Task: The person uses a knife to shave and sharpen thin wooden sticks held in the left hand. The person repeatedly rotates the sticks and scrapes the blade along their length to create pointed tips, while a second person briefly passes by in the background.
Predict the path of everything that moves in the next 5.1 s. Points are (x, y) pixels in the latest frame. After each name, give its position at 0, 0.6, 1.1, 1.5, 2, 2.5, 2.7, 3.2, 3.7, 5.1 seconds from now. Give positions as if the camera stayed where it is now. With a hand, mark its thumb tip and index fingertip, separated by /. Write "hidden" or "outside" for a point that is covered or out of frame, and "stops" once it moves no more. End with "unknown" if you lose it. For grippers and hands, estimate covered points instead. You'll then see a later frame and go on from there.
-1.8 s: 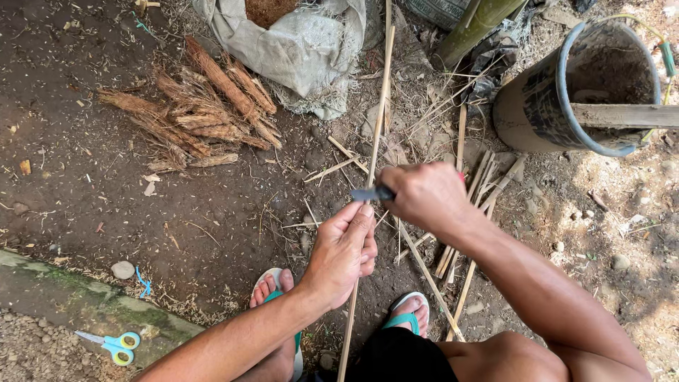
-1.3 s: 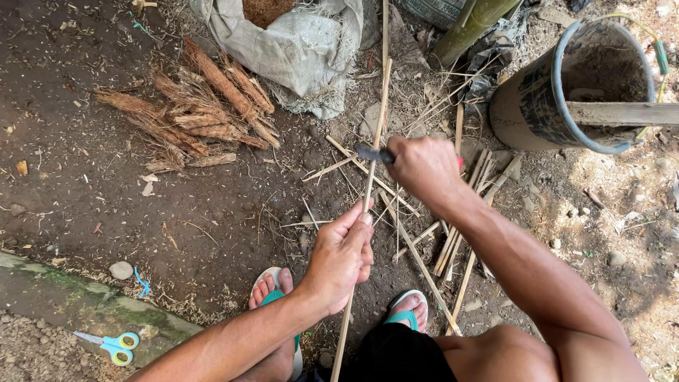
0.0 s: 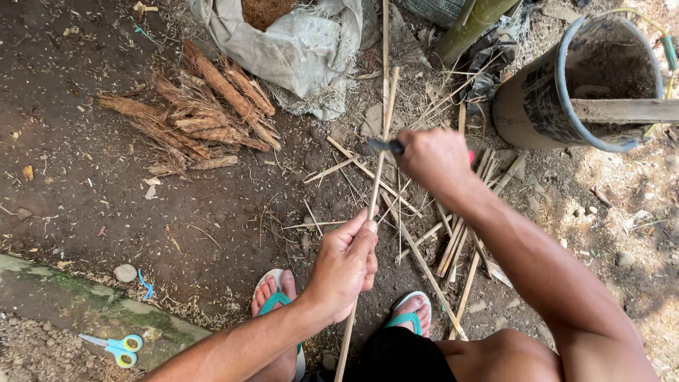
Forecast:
thin bamboo stick: (371, 210) (389, 215) (369, 188) (350, 164) (342, 142) (288, 160) (286, 153) (331, 190) (314, 162) (356, 118)
black utility knife with red end: (399, 147) (454, 86) (417, 131) (400, 113) (398, 83) (301, 207) (301, 201) (395, 113) (346, 142) (392, 120)
left hand: (372, 225)/(377, 201) (387, 235)/(395, 215) (364, 201)/(384, 193) (335, 177)/(359, 176) (310, 217)/(334, 216) (294, 217)/(303, 206) (292, 214)/(303, 200) (312, 248)/(324, 225) (291, 228)/(311, 207) (262, 224)/(290, 218)
right hand: (397, 146)/(410, 161) (456, 90)/(460, 103) (388, 123)/(392, 145) (371, 109)/(358, 119) (372, 81)/(365, 96) (297, 207)/(311, 204) (300, 196)/(315, 200) (381, 117)/(383, 129) (323, 131)/(316, 140) (374, 106)/(359, 110)

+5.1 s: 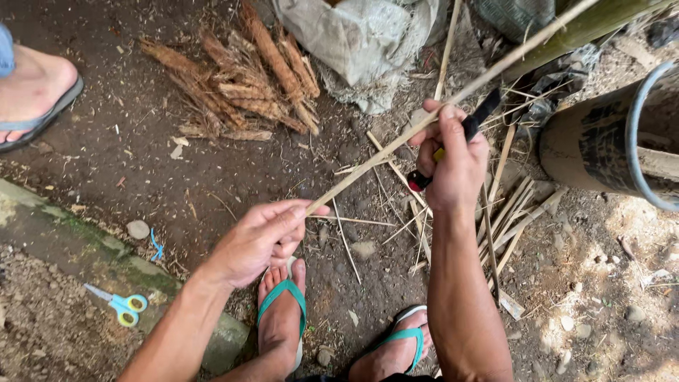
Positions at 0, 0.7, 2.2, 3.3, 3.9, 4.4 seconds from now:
thin bamboo stick: (424, 124) (340, 136) (362, 139) (372, 137) (330, 134) (369, 151)
black utility knife with red end: (462, 134) (331, 188) (366, 159) (413, 144) (417, 154) (405, 137)
left hand: (301, 214)/(327, 212) (319, 200)/(328, 195) (319, 225)/(321, 200) (277, 231)/(291, 217) (229, 178)/(244, 141) (357, 211)/(368, 199)
right hand: (446, 114)/(427, 115) (330, 181)/(343, 186) (375, 153)/(379, 166) (396, 139)/(393, 116) (392, 155)/(389, 151) (369, 129)/(368, 140)

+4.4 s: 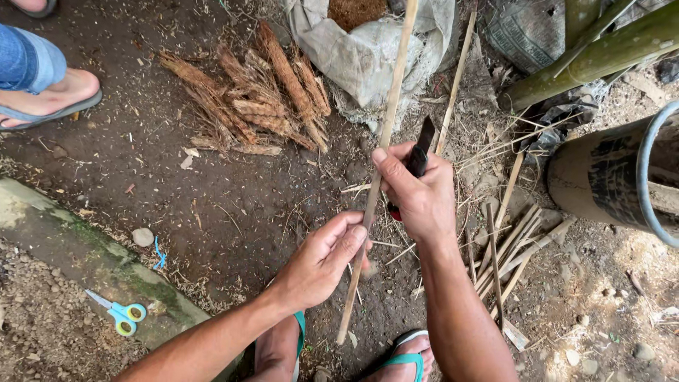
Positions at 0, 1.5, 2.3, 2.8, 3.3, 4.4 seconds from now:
thin bamboo stick: (378, 175) (386, 209) (420, 227) (354, 184) (380, 208) (369, 186)
black utility knife with red end: (415, 164) (418, 161) (509, 91) (360, 206) (418, 136) (433, 147)
left hand: (362, 234)/(374, 222) (373, 254)/(390, 242) (374, 287)/(388, 273) (343, 217)/(353, 197) (360, 253)/(372, 232) (355, 237)/(365, 220)
right hand: (379, 154)/(378, 165) (415, 154)/(407, 159) (510, 93)/(499, 96) (352, 194)/(358, 199) (426, 133)/(416, 148) (424, 142)/(421, 155)

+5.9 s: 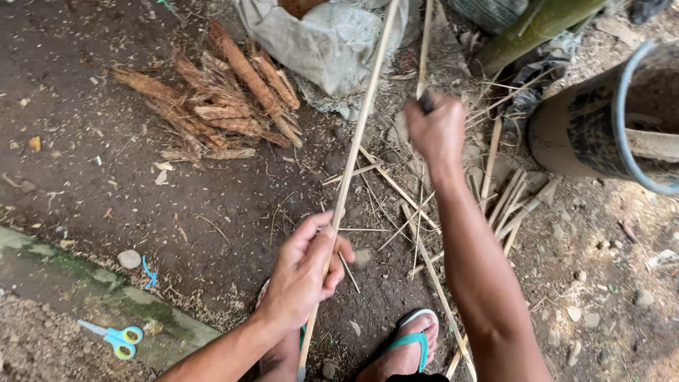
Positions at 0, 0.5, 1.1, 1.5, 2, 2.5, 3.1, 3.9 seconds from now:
thin bamboo stick: (345, 186) (319, 170) (346, 194) (358, 204) (339, 194) (335, 223) (338, 209) (345, 187)
black utility knife with red end: (425, 104) (331, 187) (382, 105) (418, 67) (413, 102) (325, 191) (444, 85) (431, 125)
left hand: (332, 233)/(346, 218) (309, 210)/(320, 210) (332, 232)/(342, 229) (340, 246)/(349, 245) (325, 230)/(336, 226) (299, 208)/(309, 202) (336, 250)/(347, 248) (324, 233)/(322, 206)
right hand: (414, 108)/(411, 121) (337, 176)/(341, 191) (396, 105)/(387, 119) (423, 69)/(417, 84) (406, 103)/(403, 111) (324, 178)/(331, 192) (441, 89)/(434, 97) (409, 99)/(411, 84)

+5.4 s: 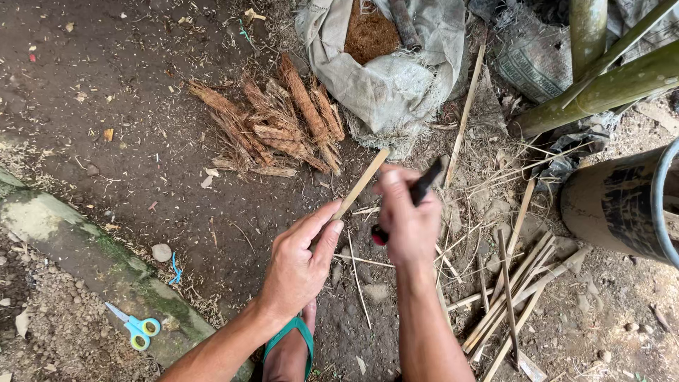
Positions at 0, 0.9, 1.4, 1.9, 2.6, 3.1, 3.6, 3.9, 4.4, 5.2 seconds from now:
thin bamboo stick: (337, 214) (365, 201) (338, 193) (357, 207) (376, 209) (381, 257) (387, 215) (408, 202) (361, 181) (384, 193)
black utility knife with red end: (415, 193) (459, 168) (350, 220) (373, 201) (401, 176) (496, 137) (443, 187) (464, 165) (351, 239) (399, 187)
left hand: (340, 231)/(340, 204) (324, 266)/(343, 263) (327, 228)/(337, 217) (343, 243)/(351, 243) (351, 258)/(359, 254) (354, 296)/(363, 293) (354, 270)/(361, 262) (351, 280)/(362, 276) (340, 244)/(356, 227) (351, 266)/(361, 240)
right hand: (393, 178)/(384, 176) (434, 149)/(425, 150) (337, 214)/(355, 221) (367, 187)/(368, 199) (401, 171)/(393, 174) (491, 134)/(477, 143) (441, 167)/(417, 171) (450, 143)/(431, 153) (338, 224)/(353, 231) (389, 178)/(387, 187)

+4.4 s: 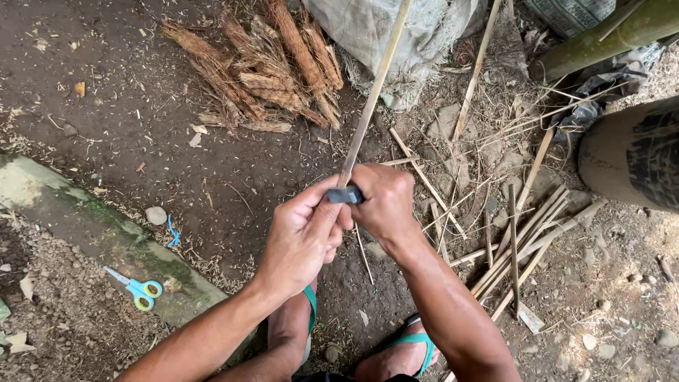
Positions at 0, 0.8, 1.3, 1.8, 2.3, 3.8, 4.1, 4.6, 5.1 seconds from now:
thin bamboo stick: (361, 129) (387, 144) (398, 139) (420, 136) (434, 122) (322, 193) (322, 196) (324, 211) (315, 207)
black utility knife with red end: (351, 195) (403, 137) (418, 119) (530, 88) (413, 151) (369, 141) (378, 130) (409, 133) (362, 155)
left hand: (339, 201)/(355, 182) (351, 225)/(362, 197) (351, 240)/(362, 212) (343, 243)/(355, 219) (301, 188)/(300, 153) (333, 187)/(336, 191) (336, 183)/(338, 193) (335, 206)/(343, 201) (325, 199)/(329, 192)
right hand: (336, 179)/(353, 186) (393, 126)/(390, 137) (412, 113)/(404, 126) (506, 77)/(504, 96) (411, 135)/(403, 134) (376, 133)/(381, 151) (385, 124)/(387, 140) (410, 124)/(415, 132) (367, 147)/(377, 163)

